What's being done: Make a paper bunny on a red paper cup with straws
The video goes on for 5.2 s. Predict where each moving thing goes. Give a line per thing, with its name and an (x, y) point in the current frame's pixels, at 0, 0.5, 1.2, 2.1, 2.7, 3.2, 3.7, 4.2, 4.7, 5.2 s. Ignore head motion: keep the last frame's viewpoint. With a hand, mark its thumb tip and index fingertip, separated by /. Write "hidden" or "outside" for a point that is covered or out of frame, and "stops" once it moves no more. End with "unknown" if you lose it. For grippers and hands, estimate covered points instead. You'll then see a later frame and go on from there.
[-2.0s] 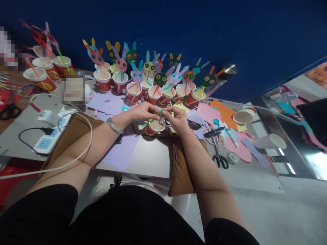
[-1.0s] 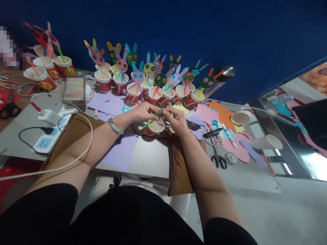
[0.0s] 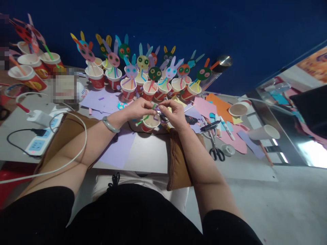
yellow glue stick: hidden hidden hidden hidden hidden hidden hidden (177, 92) (168, 104) (165, 106)
left hand: (159, 115)/(155, 114) (159, 116)/(157, 117) (157, 116)/(157, 116) (158, 116)/(151, 115) (159, 117)/(150, 115) (158, 116)/(148, 114) (157, 115)/(150, 114) (158, 117)/(153, 116) (159, 117)/(153, 116) (157, 118)/(156, 118)
right hand: (158, 106)/(158, 107) (155, 109)/(156, 111) (156, 108)/(156, 111) (177, 95)/(173, 99) (188, 134)/(187, 135) (195, 127)/(192, 127) (164, 127)/(168, 128) (177, 96)/(174, 90) (159, 110)/(161, 109) (156, 112)/(158, 112)

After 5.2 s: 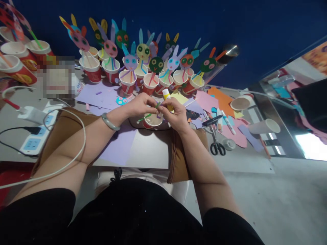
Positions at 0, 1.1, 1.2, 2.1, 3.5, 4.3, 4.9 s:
yellow glue stick: (168, 100) (166, 96) (166, 95) (167, 112) (171, 108) (177, 107) (173, 105)
left hand: (159, 113)/(158, 113) (160, 112)/(159, 113) (161, 112)/(159, 113) (161, 111)/(157, 114) (160, 109)/(149, 112) (159, 109)/(149, 112) (159, 110)/(152, 114)
right hand: (158, 107)/(160, 107) (159, 105)/(160, 106) (159, 106)/(160, 107) (161, 113)/(162, 106) (162, 109)/(165, 101) (169, 108)/(171, 101) (166, 106)/(168, 103)

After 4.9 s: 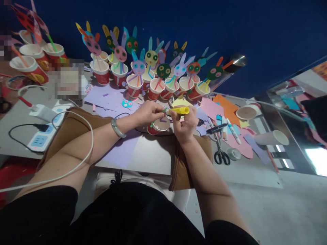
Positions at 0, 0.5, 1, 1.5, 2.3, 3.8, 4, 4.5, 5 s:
yellow glue stick: (178, 111) (179, 111) (186, 112) (172, 116) (175, 117) (178, 116) (169, 117) (171, 116) (175, 114)
right hand: (171, 111)/(173, 109) (172, 111)/(173, 110) (176, 110)/(179, 109) (167, 114)/(167, 108) (166, 115)/(167, 110) (169, 113)/(171, 109) (163, 116)/(163, 112) (164, 115)/(165, 112) (169, 112)/(170, 108)

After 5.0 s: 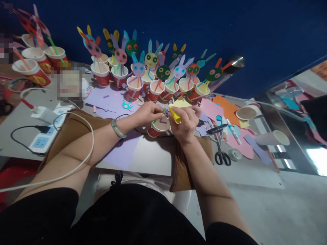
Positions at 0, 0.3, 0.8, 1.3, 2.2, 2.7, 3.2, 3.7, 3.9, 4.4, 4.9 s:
yellow glue stick: (175, 115) (170, 119) (171, 118) (173, 116) (173, 117) (177, 114) (181, 114) (185, 110) (174, 130) (162, 144) (162, 145)
right hand: (169, 113)/(170, 109) (164, 117)/(165, 114) (165, 116)/(165, 113) (167, 114)/(168, 110) (167, 114)/(167, 110) (170, 113)/(172, 109) (173, 112)/(175, 109) (180, 109)/(181, 102) (175, 128)/(170, 121) (163, 146)/(160, 141) (200, 132)/(199, 128)

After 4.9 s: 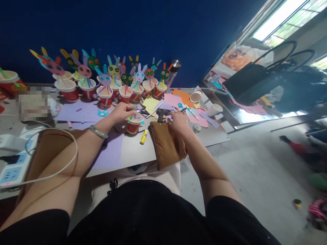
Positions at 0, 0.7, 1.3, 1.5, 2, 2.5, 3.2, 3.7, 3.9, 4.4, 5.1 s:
red paper cup with green and purple straws: (134, 123) (134, 123) (136, 123) (136, 122) (135, 120) (134, 117) (132, 115) (132, 118) stops
black hot glue gun: (162, 114) (159, 110) (164, 98) (165, 99) (163, 101) (161, 104) (158, 92) (147, 96) (142, 100) (140, 103) (141, 103)
small lavender paper sheet: (157, 108) (157, 108) (156, 92) (159, 89) (150, 101) (156, 113) stops
pale yellow paper sheet: (150, 105) (150, 105) (152, 107) (152, 108) (159, 111) (156, 107) (151, 101) stops
left hand: (138, 112)/(130, 116) (138, 113)/(128, 115) (139, 114)/(129, 116) (139, 112)/(133, 115) (139, 110)/(134, 112) (137, 105)/(132, 108) (134, 103)/(127, 109) (134, 107)/(124, 111) stops
right hand: (169, 118)/(168, 116) (155, 116)/(162, 115) (165, 104)/(167, 108) (166, 104)/(166, 108) (165, 105)/(168, 109) (165, 104)/(167, 110) (157, 104)/(160, 101) (146, 104)/(149, 114) (142, 108)/(146, 114) (140, 111)/(147, 116) (140, 111)/(147, 117)

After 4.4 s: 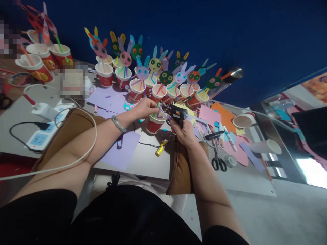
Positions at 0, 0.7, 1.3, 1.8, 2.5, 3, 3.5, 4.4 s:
red paper cup with green and purple straws: (156, 122) (156, 122) (156, 122) (156, 122) (156, 119) (151, 107) (145, 94) (145, 82)
black hot glue gun: (176, 114) (176, 114) (176, 114) (177, 114) (187, 110) (212, 125) (205, 133) (200, 133)
left hand: (160, 111)/(150, 112) (160, 110)/(151, 112) (161, 110)/(151, 112) (160, 110)/(150, 112) (161, 107)/(149, 108) (157, 94)/(146, 98) (150, 76)/(139, 83) (141, 59)/(137, 66)
right hand: (169, 119)/(174, 127) (169, 119)/(174, 127) (169, 119)/(174, 129) (169, 119)/(174, 129) (176, 116)/(176, 114) (205, 131)/(214, 122) (202, 131)/(205, 127) (129, 110)/(130, 107)

